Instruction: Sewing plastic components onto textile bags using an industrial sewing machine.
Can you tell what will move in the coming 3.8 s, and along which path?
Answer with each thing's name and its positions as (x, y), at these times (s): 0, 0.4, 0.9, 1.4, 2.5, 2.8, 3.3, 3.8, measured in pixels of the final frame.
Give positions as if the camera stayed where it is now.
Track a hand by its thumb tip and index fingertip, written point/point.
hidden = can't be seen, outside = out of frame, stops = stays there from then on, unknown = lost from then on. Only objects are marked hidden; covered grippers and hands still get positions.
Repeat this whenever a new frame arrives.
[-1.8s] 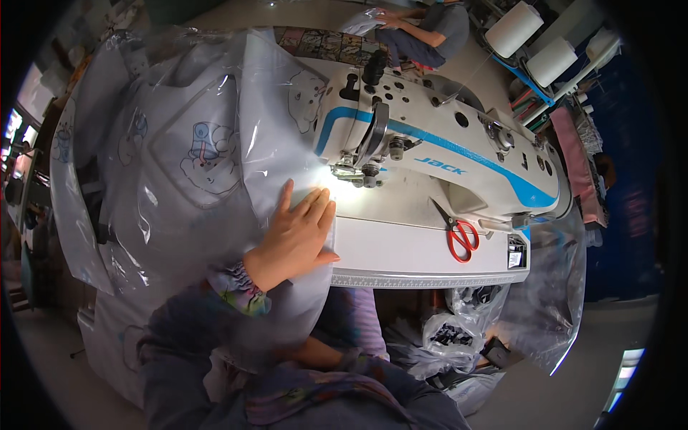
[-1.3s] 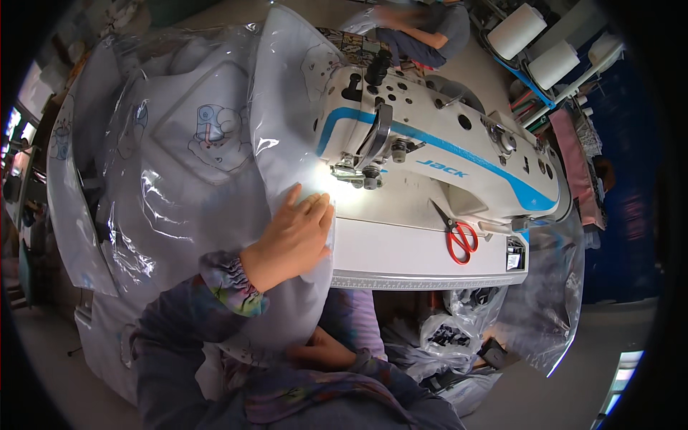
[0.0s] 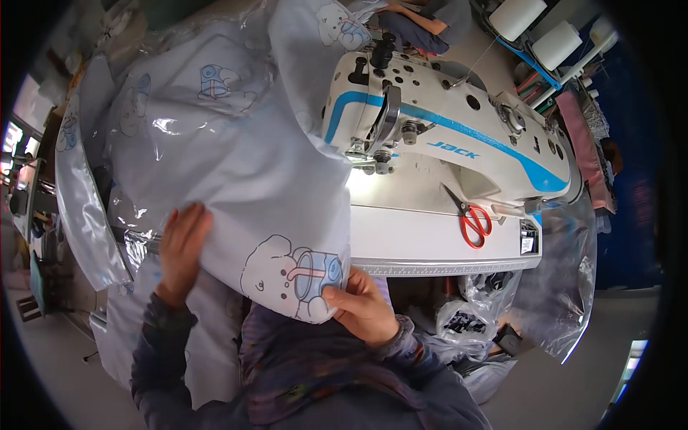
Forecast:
gray bear-print fabric piece with clear plastic: (210, 150) (199, 167) (194, 165) (191, 143) (190, 157) (196, 174) (185, 186) (207, 238)
left hand: (206, 240)/(213, 222) (180, 309)/(185, 293) (202, 313)/(214, 299) (212, 262)/(221, 251) (260, 272)/(267, 245) (306, 277)/(315, 247) (325, 252)/(325, 236) (323, 261)/(325, 221)
right hand: (327, 292)/(311, 271) (331, 269)/(332, 236) (343, 195)/(341, 170) (344, 200)/(344, 173) (346, 200)/(341, 175) (346, 211)/(338, 188) (246, 330)/(230, 318) (308, 369)/(300, 367)

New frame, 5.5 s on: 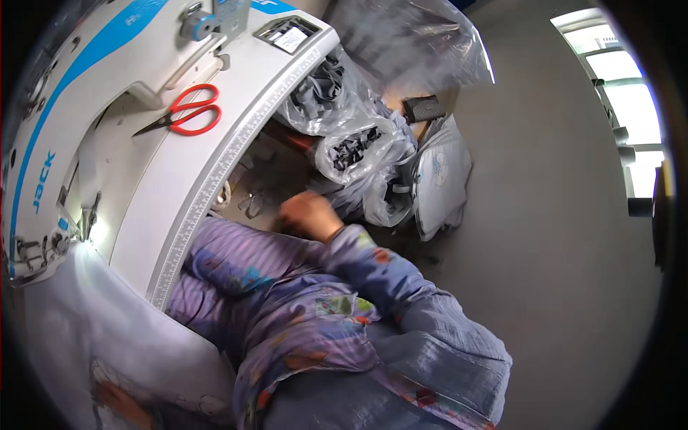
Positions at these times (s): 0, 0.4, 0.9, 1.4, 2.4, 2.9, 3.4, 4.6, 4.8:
short gray strap with black buckle: hidden hidden hidden hidden hidden hidden (359, 159) (117, 250) (111, 258)
short gray strap with black buckle: hidden hidden (399, 189) (408, 192) hidden hidden hidden (127, 166) (127, 166)
left hand: (107, 383)/(98, 381) (100, 375)/(90, 369) (99, 368)/(91, 361) (100, 374)/(92, 366) (106, 360)/(100, 351) (111, 343)/(105, 330) (118, 339)/(113, 328) (118, 259)/(131, 250) (110, 262)/(119, 261)
right hand: (278, 236)/(273, 228) (375, 198)/(385, 187) (399, 191)/(395, 192) (420, 190)/(417, 190) (356, 155)/(361, 156) (358, 154)/(361, 152) (352, 157)/(357, 156) (123, 242)/(125, 236) (122, 257)/(118, 245)

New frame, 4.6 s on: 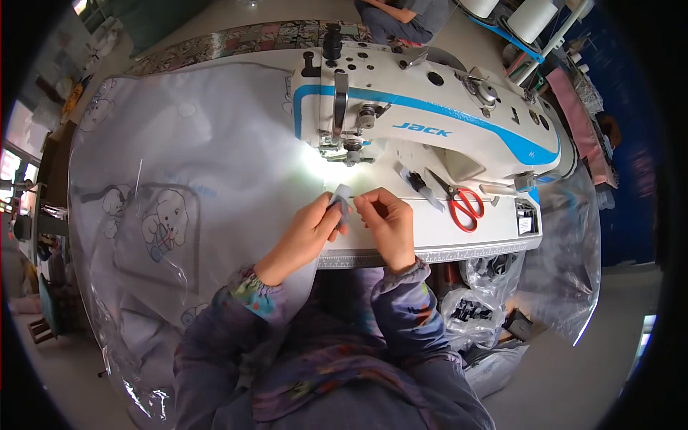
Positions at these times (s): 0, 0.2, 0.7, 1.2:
short gray strap with black buckle: (341, 200) (332, 197) (341, 204) (317, 195)
left hand: (337, 206)/(347, 214) (330, 199)/(332, 206) (336, 202)/(331, 215) (311, 189)/(303, 183)
right hand: (354, 204)/(355, 202) (344, 211)/(348, 200) (351, 199)/(346, 206) (324, 193)/(332, 195)

